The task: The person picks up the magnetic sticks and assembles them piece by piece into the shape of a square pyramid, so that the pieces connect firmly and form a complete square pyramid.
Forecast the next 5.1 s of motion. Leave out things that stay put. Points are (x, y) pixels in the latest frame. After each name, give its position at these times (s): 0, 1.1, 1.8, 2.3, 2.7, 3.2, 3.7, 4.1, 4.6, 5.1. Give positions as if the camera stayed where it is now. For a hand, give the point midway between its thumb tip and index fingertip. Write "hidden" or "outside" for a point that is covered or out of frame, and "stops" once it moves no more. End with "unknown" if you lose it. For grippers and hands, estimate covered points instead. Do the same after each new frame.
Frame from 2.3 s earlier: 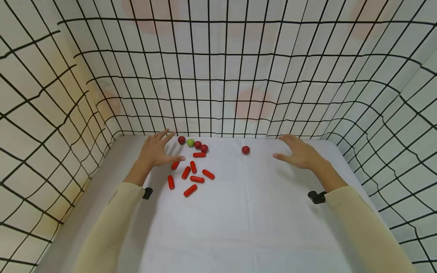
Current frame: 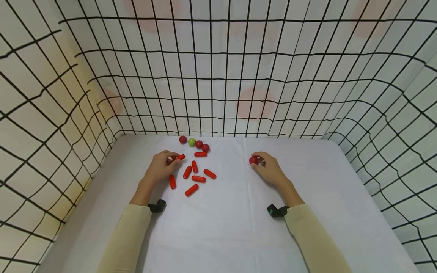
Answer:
red magnetic ball: (253, 160) (247, 163) (244, 165) stops
red magnetic stick: (180, 158) (216, 163) (232, 166) (233, 165) stops
left hand: (184, 159) (218, 164) (233, 165) (234, 166) (234, 166) (223, 156) (194, 142) (189, 142) stops
right hand: (255, 160) (250, 163) (247, 166) (243, 166) stops

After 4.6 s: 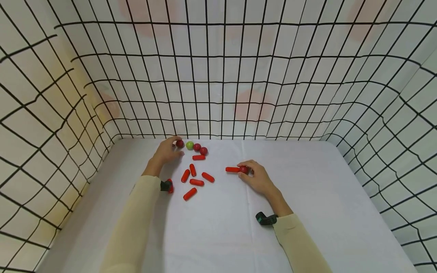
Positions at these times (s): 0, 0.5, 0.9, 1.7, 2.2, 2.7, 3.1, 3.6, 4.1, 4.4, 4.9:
red magnetic ball: (244, 170) (244, 170) (244, 169) (245, 169) (245, 168) (246, 169) (249, 173) (252, 186) stops
red magnetic stick: (233, 170) (233, 170) (233, 169) (234, 169) (233, 169) (233, 169) (237, 170) (244, 174) (247, 174) stops
red magnetic ball: (180, 143) (178, 145) (187, 151) (217, 167) (223, 168) (223, 169) (227, 168) (239, 168) (243, 167) stops
left hand: (185, 146) (184, 144) (193, 151) (220, 168) (226, 169) (227, 169) (223, 167) (206, 166) (183, 175) (172, 181) (174, 184)

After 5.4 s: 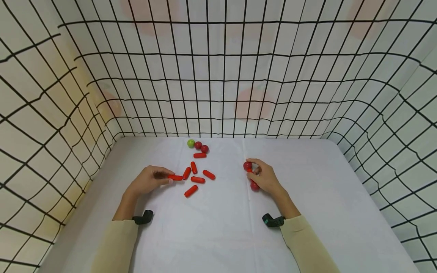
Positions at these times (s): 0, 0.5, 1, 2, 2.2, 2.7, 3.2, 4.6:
red magnetic stick: (175, 177) (198, 168) (216, 164) (235, 166) stops
left hand: (178, 178) (200, 170) (217, 166) (235, 165) (236, 165) (235, 165) (235, 165) (194, 140)

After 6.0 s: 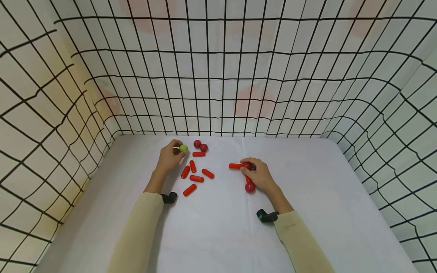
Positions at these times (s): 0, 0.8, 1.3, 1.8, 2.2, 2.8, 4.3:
red magnetic ball: (250, 187) (251, 188) (250, 188) (249, 187) (245, 192) (231, 190) (224, 186)
red magnetic stick: (248, 179) (249, 179) (248, 179) (248, 179) (247, 182) (242, 185) (236, 185)
red magnetic ball: (247, 165) (247, 166) (246, 166) (246, 166) (248, 168) (253, 182) (248, 185)
red magnetic stick: (235, 166) (235, 166) (234, 166) (235, 166) (235, 167) (246, 170) (246, 172)
green magnetic ball: (183, 149) (219, 162) (224, 165) (225, 165) (226, 166) (241, 163) (244, 164)
left hand: (188, 148) (223, 163) (229, 166) (229, 165) (223, 162) (201, 155) (200, 156)

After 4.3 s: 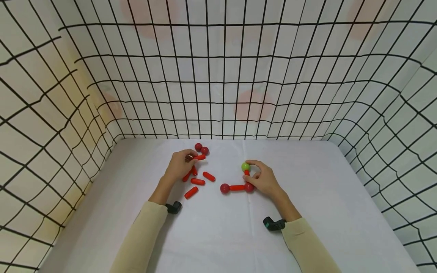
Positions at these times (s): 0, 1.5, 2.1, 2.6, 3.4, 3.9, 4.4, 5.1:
red magnetic stick: (199, 158) (234, 166) stops
red magnetic ball: (199, 147) (199, 147) (199, 147) (199, 147) (199, 147) (198, 148) (192, 151) (194, 157)
left hand: (201, 158) (235, 166) (233, 166) (231, 165) (201, 147) (201, 151) (200, 152) (200, 158)

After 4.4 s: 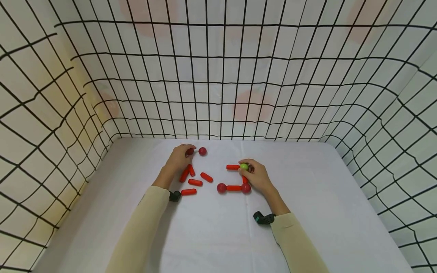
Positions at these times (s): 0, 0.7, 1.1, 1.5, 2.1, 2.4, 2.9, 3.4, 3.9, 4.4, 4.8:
red magnetic ball: (190, 152) (192, 158) (209, 163) (219, 166) stops
red magnetic stick: (184, 176) (184, 176) (184, 176) (184, 176) (184, 176) (184, 176) (184, 176) (184, 176) (183, 176) (181, 173) (204, 170)
left hand: (198, 152) (198, 158) (214, 163) (224, 166) (226, 167) (226, 166) (209, 164) (191, 168) (188, 172) (186, 170) (206, 168)

